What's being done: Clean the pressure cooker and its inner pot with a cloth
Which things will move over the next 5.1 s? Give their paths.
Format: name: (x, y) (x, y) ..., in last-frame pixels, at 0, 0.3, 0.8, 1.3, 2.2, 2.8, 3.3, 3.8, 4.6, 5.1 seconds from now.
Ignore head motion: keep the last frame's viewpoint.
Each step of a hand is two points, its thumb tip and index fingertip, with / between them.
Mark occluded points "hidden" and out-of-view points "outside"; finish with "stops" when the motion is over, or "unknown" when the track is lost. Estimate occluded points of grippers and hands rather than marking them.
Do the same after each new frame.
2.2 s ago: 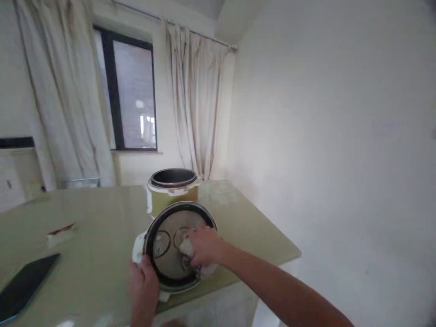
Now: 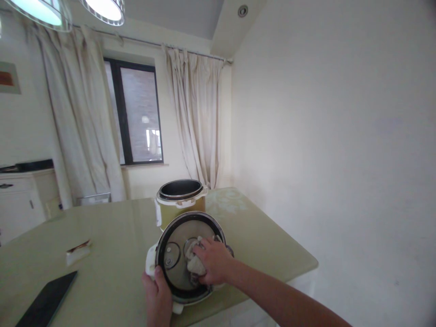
patterned grey-white cloth: (201, 263) (193, 252) (186, 226) (208, 251) (199, 288) (205, 221) (213, 240) (209, 278) (196, 224) (215, 246)
right hand: (197, 286)/(193, 252) (192, 273)/(182, 265) (185, 238)/(180, 223) (201, 252)/(200, 239) (189, 301)/(184, 279) (196, 240)/(197, 239) (208, 247)/(207, 235) (204, 286)/(199, 272) (196, 239)/(193, 228) (205, 248)/(209, 236)

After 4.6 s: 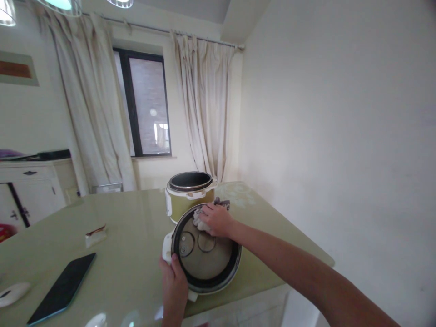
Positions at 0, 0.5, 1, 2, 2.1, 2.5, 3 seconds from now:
patterned grey-white cloth: (206, 215) (225, 238) (228, 252) (223, 252) (222, 251) (222, 252) (216, 215)
right hand: (206, 229)/(203, 218) (214, 238)/(218, 227) (217, 254)/(221, 242) (227, 271)/(212, 226) (226, 272)/(212, 225) (224, 271)/(211, 226) (225, 221)/(216, 209)

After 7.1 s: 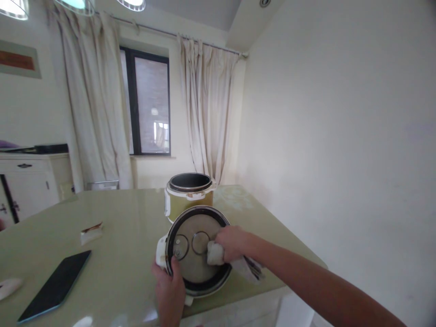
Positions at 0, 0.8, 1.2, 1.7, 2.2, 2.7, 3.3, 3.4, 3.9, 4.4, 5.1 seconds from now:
patterned grey-white cloth: (230, 258) (207, 222) (235, 269) (202, 290) (218, 218) (179, 258) (198, 250) (197, 262) (204, 251) (193, 228) (197, 242)
left hand: (171, 256)/(165, 257) (173, 254)/(165, 255) (172, 255)/(166, 254) (161, 259)/(166, 255) (163, 258)/(165, 253) unknown
right hand: (225, 260)/(220, 250) (211, 228)/(208, 215) (224, 275)/(224, 262) (188, 290)/(179, 265) (205, 222)/(205, 222) (178, 270)/(169, 256) (200, 267)/(200, 230) (209, 248)/(211, 220) (218, 235)/(213, 228) (219, 238)/(215, 230) (224, 235)/(216, 231)

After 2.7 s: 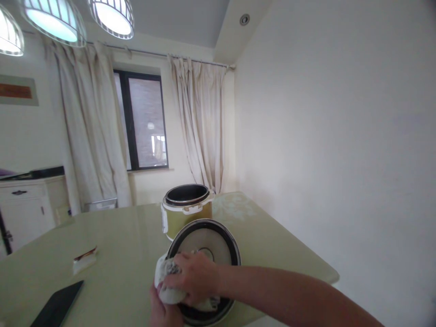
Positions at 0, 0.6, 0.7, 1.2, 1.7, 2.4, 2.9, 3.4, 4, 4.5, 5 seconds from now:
round pressure cooker lid: (202, 270) (201, 269) (197, 267) (190, 269) (192, 268) (192, 268) (188, 269) (191, 269) stops
patterned grey-white cloth: (178, 280) (198, 269) (196, 283) (205, 269) (192, 244) (198, 260) (194, 265) (199, 249) (196, 266) (192, 252) (202, 263)
right hand: (178, 295)/(167, 280) (201, 289)/(199, 246) (208, 266)/(209, 234) (219, 250)/(214, 242) (220, 252)/(216, 244) (225, 249)/(218, 245) (222, 250)/(216, 247) (223, 250)/(218, 243) (222, 250)/(217, 247) stops

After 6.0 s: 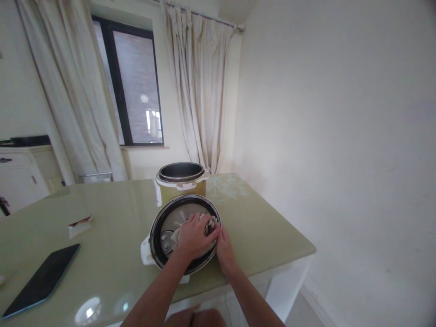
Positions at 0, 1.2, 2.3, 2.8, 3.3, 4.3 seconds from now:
patterned grey-white cloth: (195, 232) (196, 229) (197, 222) (186, 247) (178, 229) (152, 241)
left hand: (215, 226)/(209, 219) (212, 227)/(206, 215) (206, 214)/(202, 211) (202, 236)/(200, 230) (182, 210)/(175, 209) (177, 243)/(182, 244)

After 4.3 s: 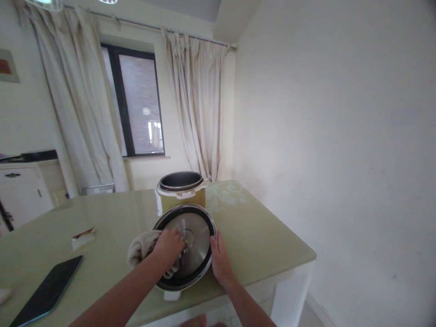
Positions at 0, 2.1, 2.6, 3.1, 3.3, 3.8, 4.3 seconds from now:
round pressure cooker lid: (183, 248) (228, 194) stops
patterned grey-white cloth: (153, 252) (154, 258) (193, 254) (195, 236) (195, 235) (199, 234) (227, 220)
gold inner pot with black interior: (181, 183) (181, 183) (181, 183) (180, 183) (181, 181) (173, 157) (181, 251)
left hand: (177, 253)/(182, 254) (170, 244)/(167, 236) (195, 229)/(197, 218) (195, 193)/(183, 190) (194, 188)/(182, 190) (172, 144)/(158, 156) (192, 263)/(182, 273)
right hand: (212, 235)/(210, 227) (238, 194)/(242, 196) (195, 236)/(191, 226) (200, 227)/(206, 219) (200, 226)/(207, 220) (197, 229)/(201, 214) (231, 218)/(232, 218)

